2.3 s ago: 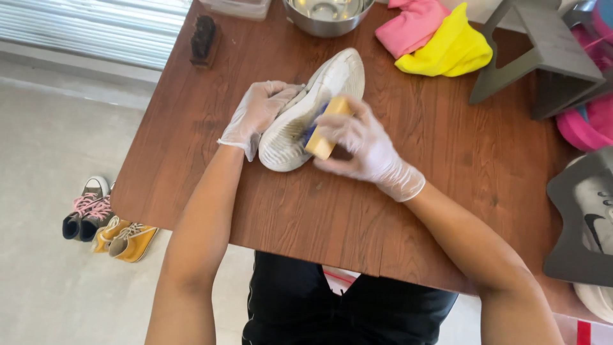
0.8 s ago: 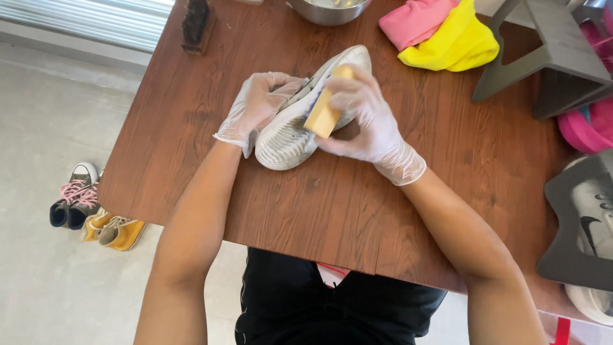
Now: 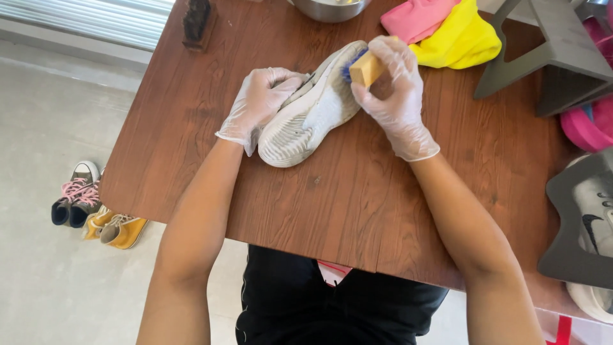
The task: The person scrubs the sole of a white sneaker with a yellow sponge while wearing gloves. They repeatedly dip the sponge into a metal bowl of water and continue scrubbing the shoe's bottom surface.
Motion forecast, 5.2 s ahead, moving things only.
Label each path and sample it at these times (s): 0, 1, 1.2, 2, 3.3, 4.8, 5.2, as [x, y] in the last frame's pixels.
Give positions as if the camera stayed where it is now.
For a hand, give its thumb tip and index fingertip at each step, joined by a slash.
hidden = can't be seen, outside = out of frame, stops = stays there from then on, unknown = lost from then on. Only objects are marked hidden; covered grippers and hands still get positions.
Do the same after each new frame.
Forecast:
white sneaker: [316, 103] [307, 101] [312, 99] [305, 94] [305, 94] [304, 102] [304, 102]
yellow scrub brush with blue bristles: [372, 64] [336, 99] [368, 81] [351, 94] [353, 93] [354, 98] [361, 93]
left hand: [299, 82]/[307, 86] [297, 80]/[301, 82] [297, 78]/[300, 81] [286, 76]/[290, 76] [286, 75]/[290, 75] [291, 82]/[294, 84] [288, 82]/[291, 83]
right hand: [351, 82]/[369, 51] [319, 122]/[330, 91] [350, 96]/[363, 65] [336, 115]/[346, 85] [340, 117]/[348, 87] [345, 129]/[350, 97] [342, 113]/[354, 92]

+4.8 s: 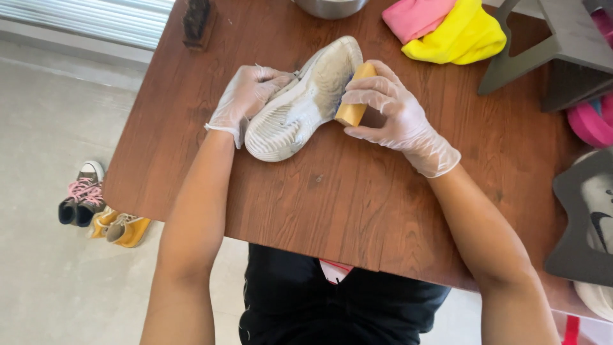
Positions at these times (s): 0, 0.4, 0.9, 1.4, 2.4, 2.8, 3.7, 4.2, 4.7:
white sneaker: [306, 100] [306, 100] [307, 98] [307, 96] [307, 96] [313, 90] stops
yellow scrub brush with blue bristles: [356, 95] [363, 90] [358, 91] [372, 81] [349, 90] [348, 79] [338, 80] [338, 84] [319, 94]
right hand: [347, 127]/[351, 95] [344, 111]/[355, 89] [340, 110]/[353, 86] [351, 91]/[363, 75] [328, 108]/[335, 88] [328, 99]/[344, 80] [319, 104]/[333, 101] [316, 107]/[336, 100] [298, 119]/[322, 114]

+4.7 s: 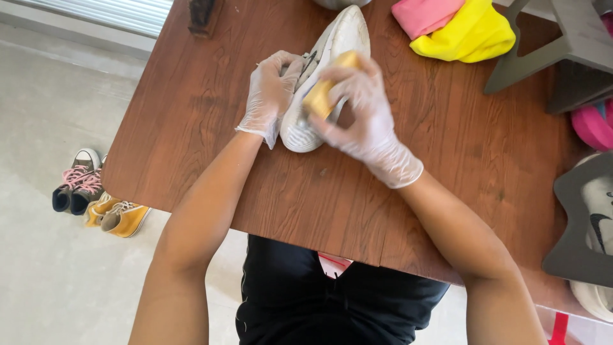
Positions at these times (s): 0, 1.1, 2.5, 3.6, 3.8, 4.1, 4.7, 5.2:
yellow scrub brush with blue bristles: [330, 85] [323, 100] [323, 102] [349, 73] [349, 81] [350, 78] [360, 67] [318, 99]
right hand: [308, 110]/[332, 105] [306, 124]/[334, 121] [307, 127]/[334, 125] [327, 93]/[352, 95] [327, 102]/[349, 105] [329, 97]/[350, 102] [341, 86]/[362, 90] [299, 127]/[322, 126]

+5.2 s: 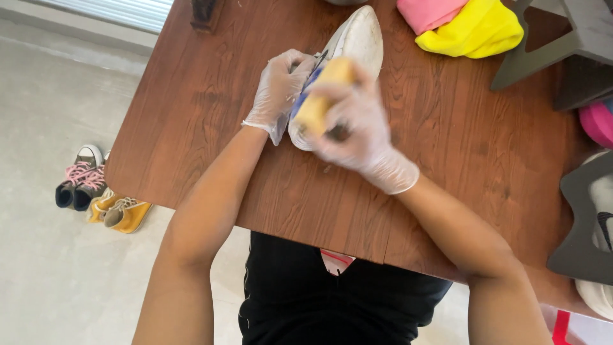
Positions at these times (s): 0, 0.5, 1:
yellow scrub brush with blue bristles: [324, 96] [354, 77] [361, 75]
right hand: [305, 125]/[327, 123] [333, 96]/[355, 102] [338, 90]/[358, 95]

